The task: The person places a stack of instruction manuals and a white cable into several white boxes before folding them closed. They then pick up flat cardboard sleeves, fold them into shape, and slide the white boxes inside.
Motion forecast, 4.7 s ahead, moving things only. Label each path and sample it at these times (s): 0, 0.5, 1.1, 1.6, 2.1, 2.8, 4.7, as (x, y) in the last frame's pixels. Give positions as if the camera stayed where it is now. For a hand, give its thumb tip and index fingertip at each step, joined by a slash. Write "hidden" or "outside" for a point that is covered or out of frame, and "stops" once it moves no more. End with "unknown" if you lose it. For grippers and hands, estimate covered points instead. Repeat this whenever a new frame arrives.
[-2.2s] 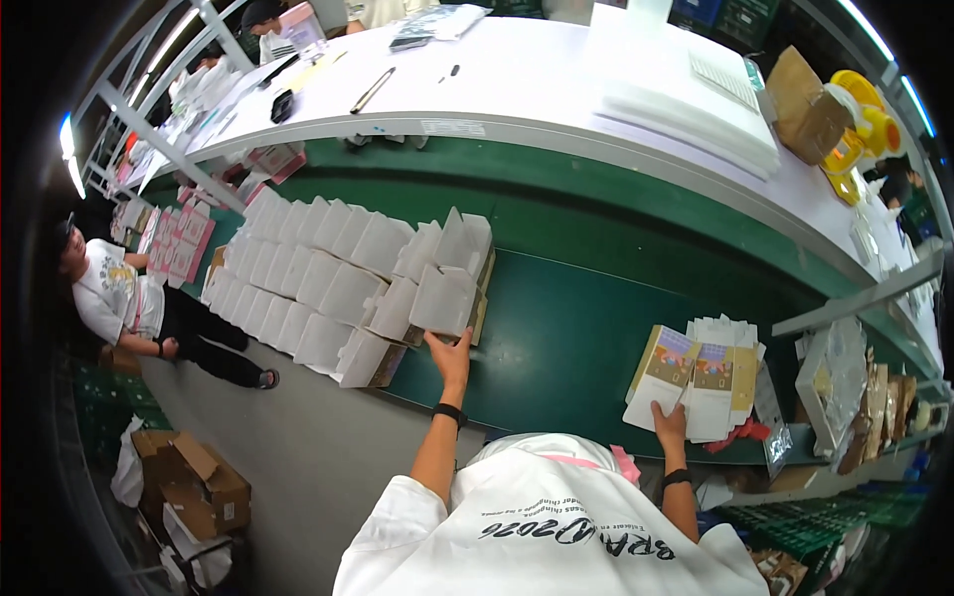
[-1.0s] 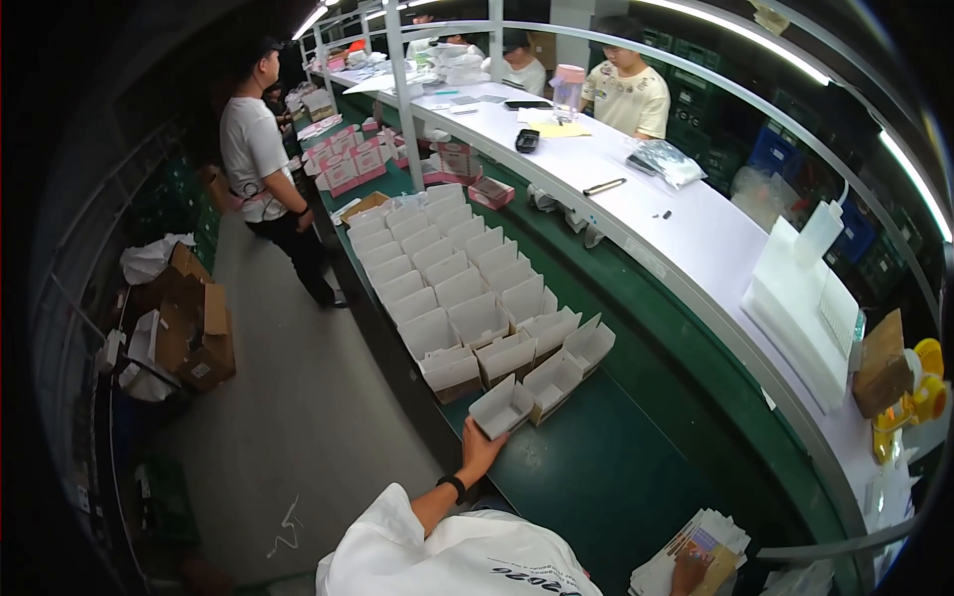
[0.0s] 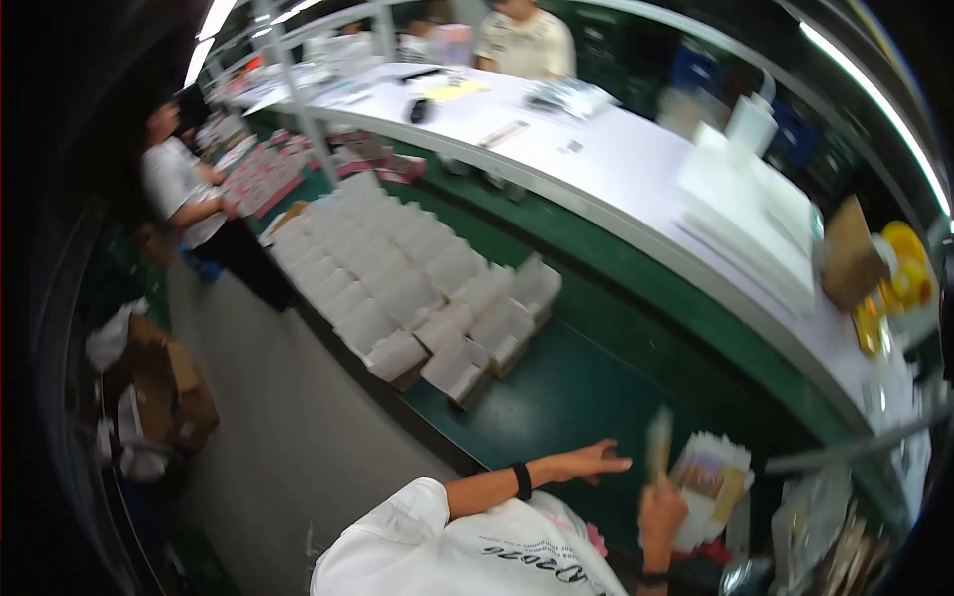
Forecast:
printed cardboard box: (659, 450) (617, 446) (584, 446) (600, 452) (605, 464) (610, 463) (572, 384)
left hand: (623, 460)/(617, 447) (599, 443)/(608, 431) (586, 414)/(581, 383) (609, 458)/(624, 422) (634, 450)/(638, 422) (629, 493)/(671, 431) (544, 420)/(539, 403)
right hand: (651, 492)/(657, 481) (685, 434)/(697, 422) (631, 458)/(645, 419) (660, 447)/(671, 420) (683, 454)/(667, 421) (637, 467)/(647, 432) (652, 498)/(678, 496)

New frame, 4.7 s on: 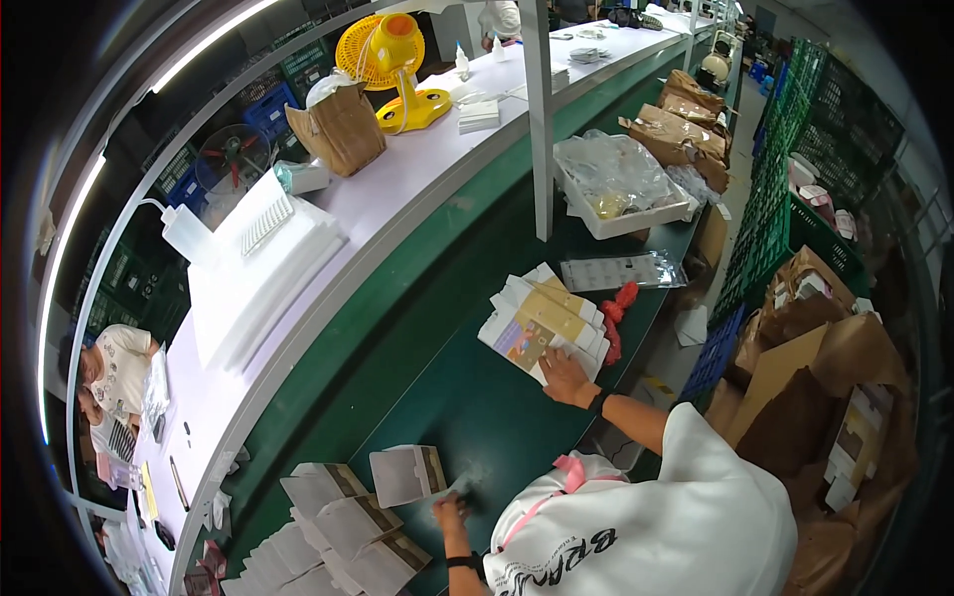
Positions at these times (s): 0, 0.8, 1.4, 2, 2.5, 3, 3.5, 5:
printed cardboard box: (543, 331) (498, 380) (462, 401) (398, 477) (384, 482) (380, 525) (392, 521) (433, 455)
printed cardboard box: hidden hidden (549, 335) (524, 349) stops
left hand: (449, 489)/(432, 488) (493, 397)/(495, 386) (455, 427)/(456, 415) (421, 493)/(376, 471) (445, 499)/(388, 482) (460, 525)/(416, 504) (493, 517)/(399, 486) (470, 487)/(462, 483)
right hand: (547, 383)/(550, 355) (543, 354)/(551, 336) (547, 312)/(550, 303) (471, 427)/(448, 412) (467, 435)/(443, 405) (462, 461)/(443, 462) (459, 501)/(434, 481) (475, 469)/(464, 443)

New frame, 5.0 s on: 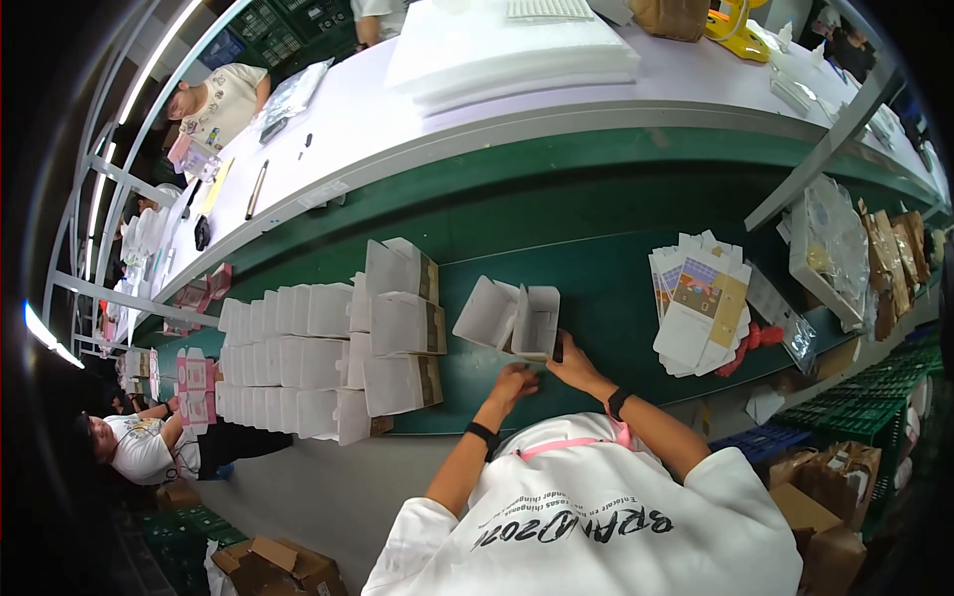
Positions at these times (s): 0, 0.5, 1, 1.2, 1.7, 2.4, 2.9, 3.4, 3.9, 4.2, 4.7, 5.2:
printed cardboard box: (489, 314) (434, 291) (425, 288) stops
printed cardboard box: (537, 323) (469, 296) stops
printed cardboard box: (704, 308) (704, 308) (714, 311) (727, 315) (678, 321) (610, 353) (577, 386) (578, 404) (571, 396) (541, 363) (524, 360) (533, 370)
left hand: (529, 370)/(523, 360) (471, 342)/(466, 338) (566, 345)/(570, 343) (580, 344)/(581, 341) (574, 359)/(580, 326) (542, 357)/(493, 309) (536, 383)/(528, 364) (575, 423)/(527, 346) (579, 428)/(536, 339) (448, 351)/(465, 331) (503, 351)/(531, 340) (491, 355)/(526, 353)
right hand: (548, 360)/(557, 331) (503, 324)/(504, 303) (715, 321)/(739, 321) (730, 326)/(742, 324) (674, 296)/(671, 275) (605, 350)/(601, 297) (598, 356)/(578, 308) (572, 381)/(548, 346) (560, 385)/(547, 344) (595, 328)/(565, 320) (551, 418)/(565, 311) (590, 385)/(597, 317)

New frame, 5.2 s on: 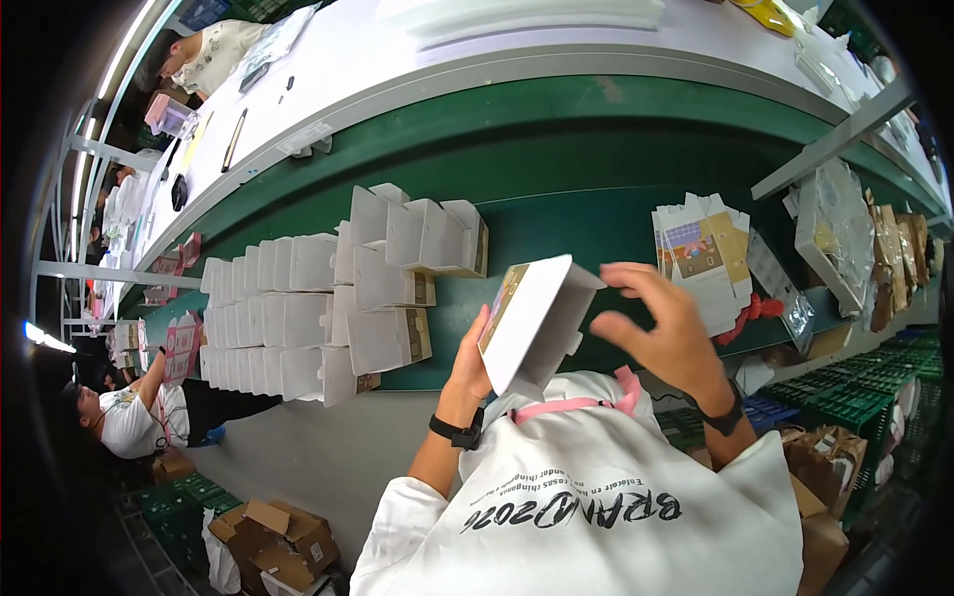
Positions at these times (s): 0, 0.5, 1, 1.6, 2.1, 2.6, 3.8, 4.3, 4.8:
printed cardboard box: (534, 325) (586, 345) (312, 421) (431, 413) (467, 328) (430, 323) (431, 289) stops
printed cardboard box: (704, 258) (704, 258) (704, 258) (704, 258) (704, 258) (704, 258) (593, 292) (570, 316) (595, 312)
left hand: (487, 306)/(525, 304) (541, 358)/(520, 318) (555, 456)/(578, 376) (537, 412)/(511, 326) (463, 357)/(467, 350) (463, 350)/(460, 339) (560, 328)/(562, 301) (517, 314)/(492, 276) (569, 341)/(547, 303)
right hand: (599, 346)/(610, 271) (595, 377)/(583, 345) (608, 406)/(585, 382) (609, 416)/(586, 391) (511, 356)/(501, 323) (531, 315)/(521, 298) (647, 253)/(635, 236) (623, 316)/(580, 266) (609, 299)/(598, 249)

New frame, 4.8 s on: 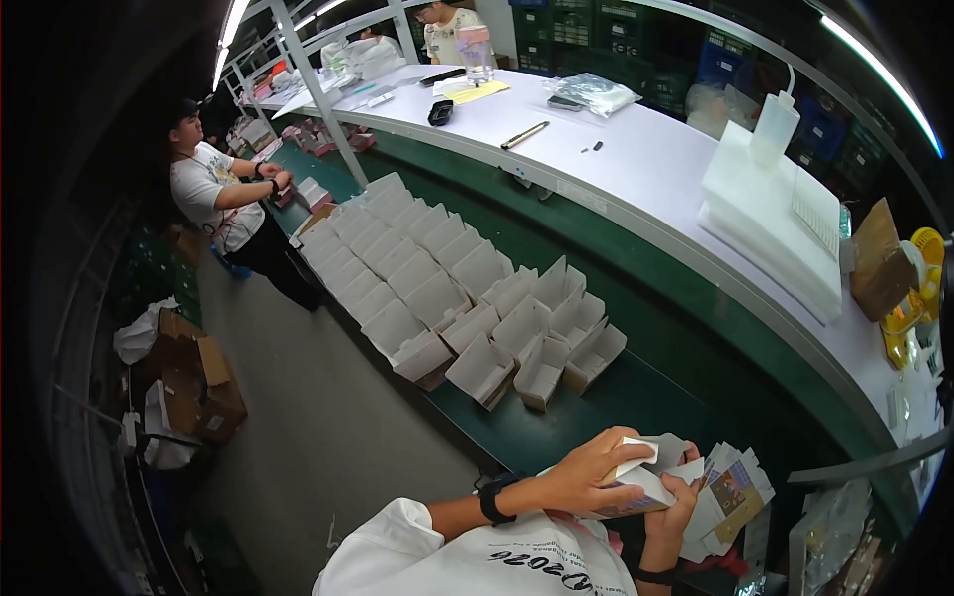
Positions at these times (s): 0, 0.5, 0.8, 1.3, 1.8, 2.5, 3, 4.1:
printed cardboard box: (650, 477) (637, 479) (625, 492) (605, 490) (622, 469) (533, 431) (480, 403) (513, 404)
printed cardboard box: (730, 498) (730, 498) (730, 498) (730, 498) (730, 498) (730, 498) (730, 498) (688, 467)
left hand: (636, 481)/(645, 448) (641, 490)/(638, 462) (644, 498)/(654, 458) (634, 523)/(657, 476) (605, 472)/(610, 436) (528, 460)/(536, 441) (483, 435)/(481, 421) (662, 469)/(679, 460)
right hand: (671, 474)/(684, 438) (675, 472)/(674, 445) (667, 477)/(667, 441) (631, 495)/(645, 449) (688, 458)/(660, 433) (575, 430)/(558, 435) (541, 451)/(537, 443) (719, 467)/(734, 452)

